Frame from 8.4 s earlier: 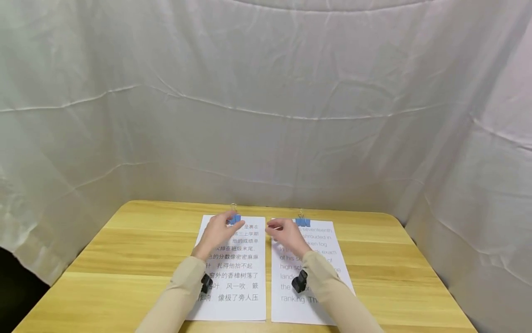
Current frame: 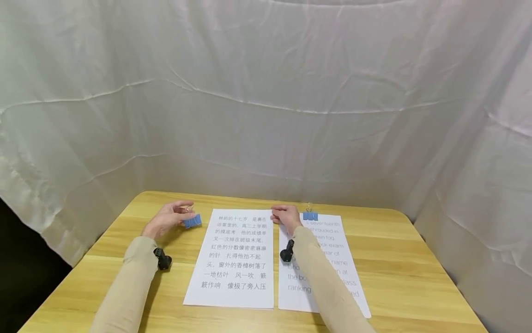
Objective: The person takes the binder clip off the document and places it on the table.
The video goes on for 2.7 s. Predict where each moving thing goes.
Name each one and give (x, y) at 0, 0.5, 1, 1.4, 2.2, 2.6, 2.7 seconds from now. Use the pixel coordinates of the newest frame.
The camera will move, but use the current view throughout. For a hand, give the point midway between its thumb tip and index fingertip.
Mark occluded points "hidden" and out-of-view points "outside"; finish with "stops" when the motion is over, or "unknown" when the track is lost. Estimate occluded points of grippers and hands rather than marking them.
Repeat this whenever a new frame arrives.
left hand: (196, 209) (195, 215) (193, 218) (192, 218) (190, 200) (200, 198) (205, 198)
right hand: (273, 209) (274, 209) (274, 209) (274, 209) (281, 211) (288, 213) (290, 213)

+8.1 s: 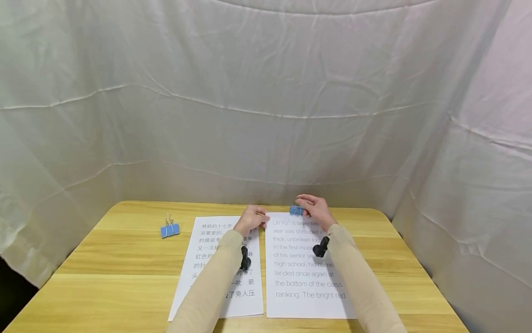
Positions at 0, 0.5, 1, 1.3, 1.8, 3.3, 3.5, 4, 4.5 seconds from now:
blue binder clip: (297, 210) (298, 206) (298, 210) (299, 212) (300, 215) (317, 224) (323, 225) (330, 229) (336, 233)
left hand: (270, 216) (270, 216) (269, 215) (268, 216) (267, 216) (254, 215) (253, 215) (250, 216) (248, 217)
right hand: (299, 199) (300, 195) (301, 201) (301, 203) (302, 205) (318, 212) (323, 214) (331, 217) (337, 219)

